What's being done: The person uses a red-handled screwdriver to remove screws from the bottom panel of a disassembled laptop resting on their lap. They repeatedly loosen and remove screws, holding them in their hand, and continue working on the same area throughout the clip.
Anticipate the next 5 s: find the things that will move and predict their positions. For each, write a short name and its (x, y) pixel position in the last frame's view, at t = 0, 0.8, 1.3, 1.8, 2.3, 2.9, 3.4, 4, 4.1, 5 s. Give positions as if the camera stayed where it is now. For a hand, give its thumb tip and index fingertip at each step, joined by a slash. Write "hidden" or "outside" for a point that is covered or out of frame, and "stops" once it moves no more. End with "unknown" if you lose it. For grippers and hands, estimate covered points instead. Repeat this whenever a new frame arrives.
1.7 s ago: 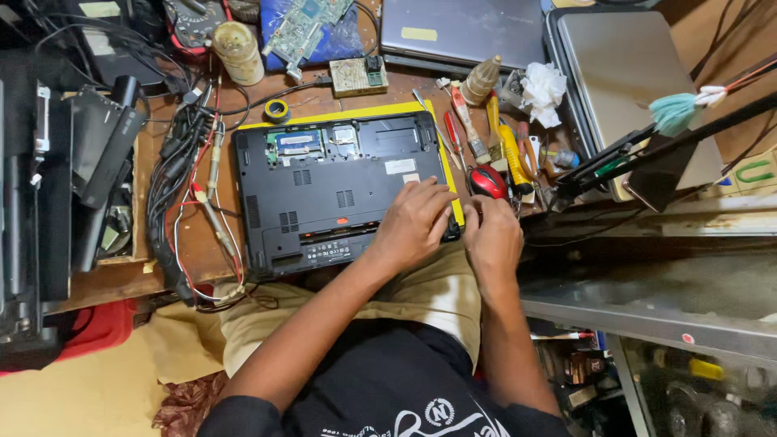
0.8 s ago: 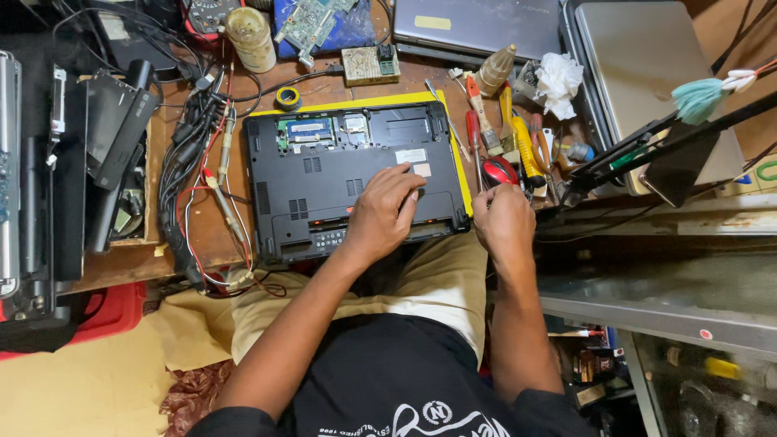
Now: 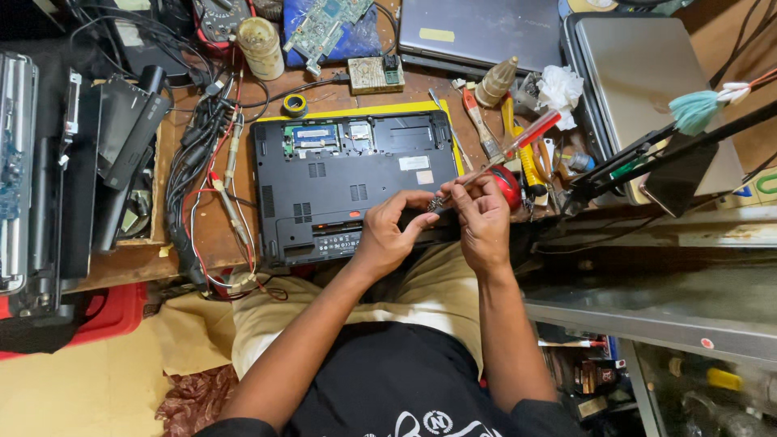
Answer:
red-handled screwdriver: (510, 149) (510, 183) (508, 181) (512, 183) (516, 187) (570, 169) (551, 185) (526, 190) (527, 191) (532, 176)
left hand: (439, 216)/(435, 196) (421, 202)/(423, 205) (401, 188)/(408, 200) (397, 187)/(406, 200) (399, 191)/(406, 202) (425, 204)/(426, 192) (458, 223)/(464, 194) (474, 233)/(483, 207) (478, 226)/(486, 209) (495, 207)/(495, 209)
right hand: (458, 186)/(460, 179) (450, 192)/(450, 192) (459, 182)/(467, 181) (460, 183)/(467, 184) (459, 186)/(467, 187) (497, 170)/(502, 170) (486, 210)/(488, 205) (473, 215)/(493, 216) (472, 214)/(494, 217) (490, 178)/(529, 185)

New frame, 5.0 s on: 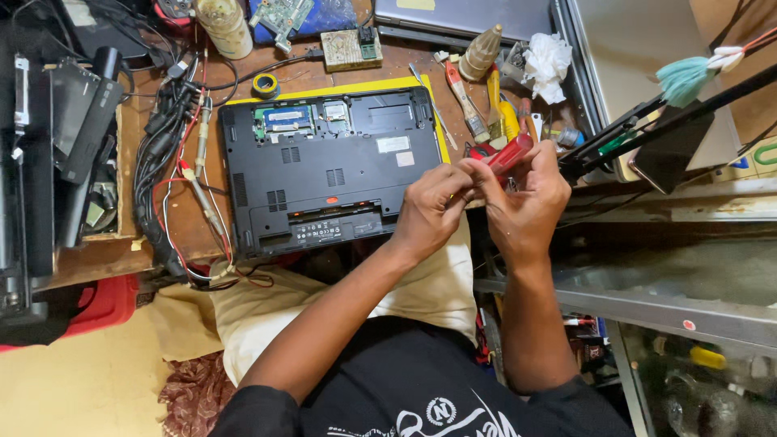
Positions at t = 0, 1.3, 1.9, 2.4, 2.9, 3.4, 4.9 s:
red-handled screwdriver: (504, 159) (504, 166) (552, 165) (547, 178) (544, 179) (543, 183) (578, 200)
left hand: (475, 190)/(475, 192) (469, 187)/(479, 206) (434, 207)/(455, 197) (434, 213)/(434, 201) (427, 209)/(427, 207) (430, 210)/(431, 210) (432, 202)/(443, 184)
right hand: (465, 161)/(507, 167) (485, 169)/(497, 156) (563, 160)/(569, 145) (484, 188)/(486, 183) (477, 190)/(477, 189) (476, 191)/(476, 192) (500, 194)/(503, 199)

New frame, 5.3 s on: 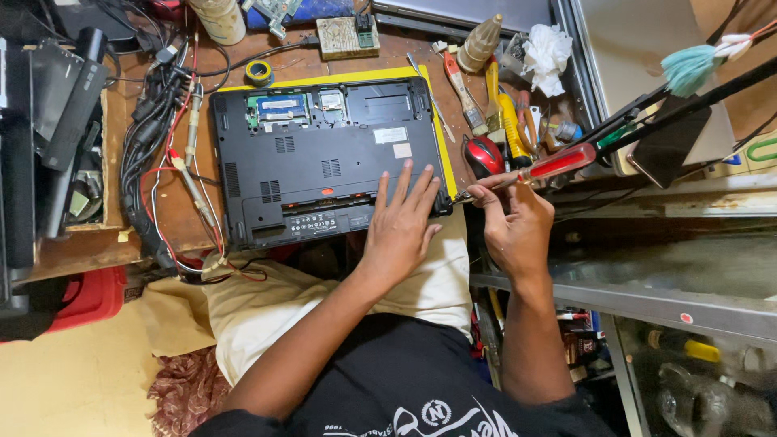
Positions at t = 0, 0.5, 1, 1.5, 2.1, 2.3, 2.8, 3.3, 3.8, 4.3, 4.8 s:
red-handled screwdriver: (537, 171) (516, 176) (514, 175) (510, 168) (509, 171) (506, 166) (509, 165) (517, 160) (489, 151) (486, 150) (513, 169)
left hand: (437, 228)/(438, 181) (451, 227)/(451, 179) (460, 194)/(479, 204) (468, 186)/(479, 201) (476, 186)/(483, 199) (472, 180)/(479, 202) (470, 186)/(478, 206) (445, 199)/(454, 179) (394, 202)/(397, 187) (386, 196)/(392, 197) (363, 185)/(366, 186)
right hand: (471, 184)/(475, 185) (448, 189)/(472, 193) (495, 183)/(520, 127) (474, 171)/(499, 137) (479, 167)/(500, 139) (486, 178)/(508, 121) (490, 164)/(507, 151) (518, 155)/(541, 137) (426, 176)/(421, 166) (427, 173)/(422, 169) (447, 173)/(442, 172)

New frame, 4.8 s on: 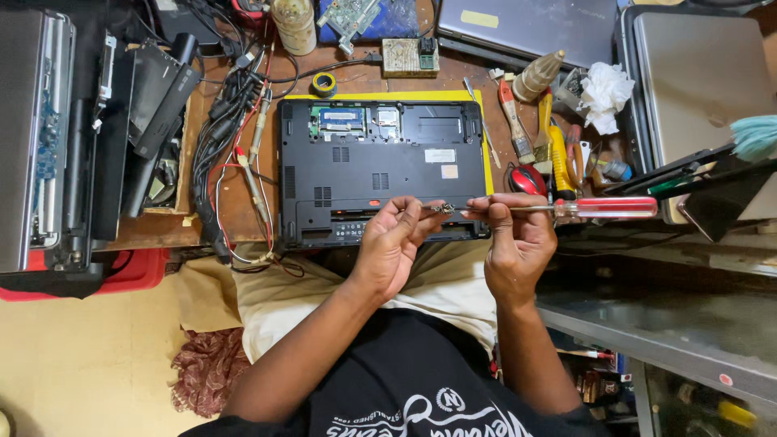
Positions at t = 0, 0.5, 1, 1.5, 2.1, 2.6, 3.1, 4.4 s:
red-handled screwdriver: (566, 209) (567, 209) (499, 191) (471, 205) (475, 189) (471, 185) stops
left hand: (415, 204)/(416, 204) (416, 203)/(414, 192) (404, 205)/(407, 185) (436, 217)/(444, 210) (458, 215)/(453, 190) (443, 205)/(455, 207) (447, 204)/(465, 211) (441, 209)/(451, 218)
right hand: (499, 204)/(494, 202) (496, 201)/(493, 202) (452, 203)/(452, 204) (431, 211)/(446, 211) (448, 197)/(478, 188) (455, 192)/(462, 167) (453, 203)/(455, 160) (447, 196)/(457, 173)

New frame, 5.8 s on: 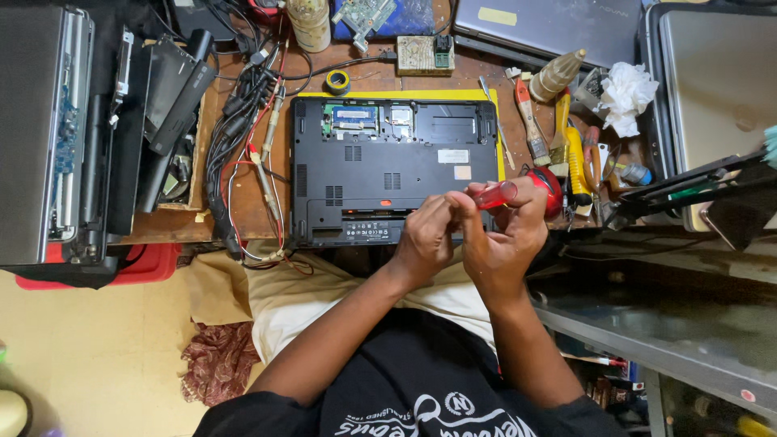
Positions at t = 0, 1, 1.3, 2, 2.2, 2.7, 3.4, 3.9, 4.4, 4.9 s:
red-handled screwdriver: (494, 195) (487, 196) (488, 196) (519, 212) (510, 210) (495, 210) (486, 211) (448, 199) (425, 191) (345, 188)
left hand: (454, 208)/(464, 217) (456, 205)/(464, 218) (457, 203)/(463, 222) (413, 229)/(410, 215) (398, 233)/(392, 225) (378, 231)/(383, 234) (342, 218)/(342, 217) (323, 225)/(319, 219) (294, 224)/(301, 213) (283, 232)/(287, 220)
right hand: (458, 190)/(494, 188) (462, 201)/(467, 175) (463, 190)/(476, 179) (450, 215)/(444, 200) (444, 216)/(437, 209) (429, 223)/(425, 218) (427, 213)/(421, 210) (386, 210)/(381, 208) (361, 207)/(359, 207) (305, 217)/(306, 216)

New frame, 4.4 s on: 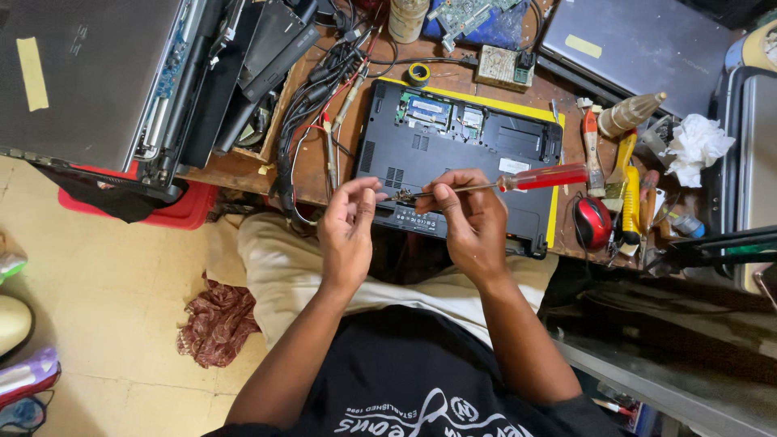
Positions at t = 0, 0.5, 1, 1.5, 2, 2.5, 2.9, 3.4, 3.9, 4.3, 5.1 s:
red-handled screwdriver: (507, 183) (426, 166) (398, 160) (386, 156) (385, 160) (386, 165) (384, 161) (385, 160) (380, 157) (378, 165) (459, 152)
left hand: (369, 190)/(375, 182) (354, 196)/(361, 185) (377, 184)/(385, 190) (389, 191)/(375, 164) (373, 181)/(389, 186) (370, 181)/(386, 188) (383, 178)/(380, 179) (383, 182)/(383, 177) (376, 174)/(391, 185) (379, 178)/(393, 197) (375, 201)/(368, 178)
right hand: (441, 186)/(438, 186) (382, 185)/(384, 184) (374, 194)/(385, 166) (374, 173)/(392, 153) (376, 174)/(372, 123) (360, 180)/(374, 142) (364, 177)/(394, 160) (366, 174)/(387, 156) (373, 173)/(370, 131) (364, 174)/(383, 151) (407, 178)/(405, 160)

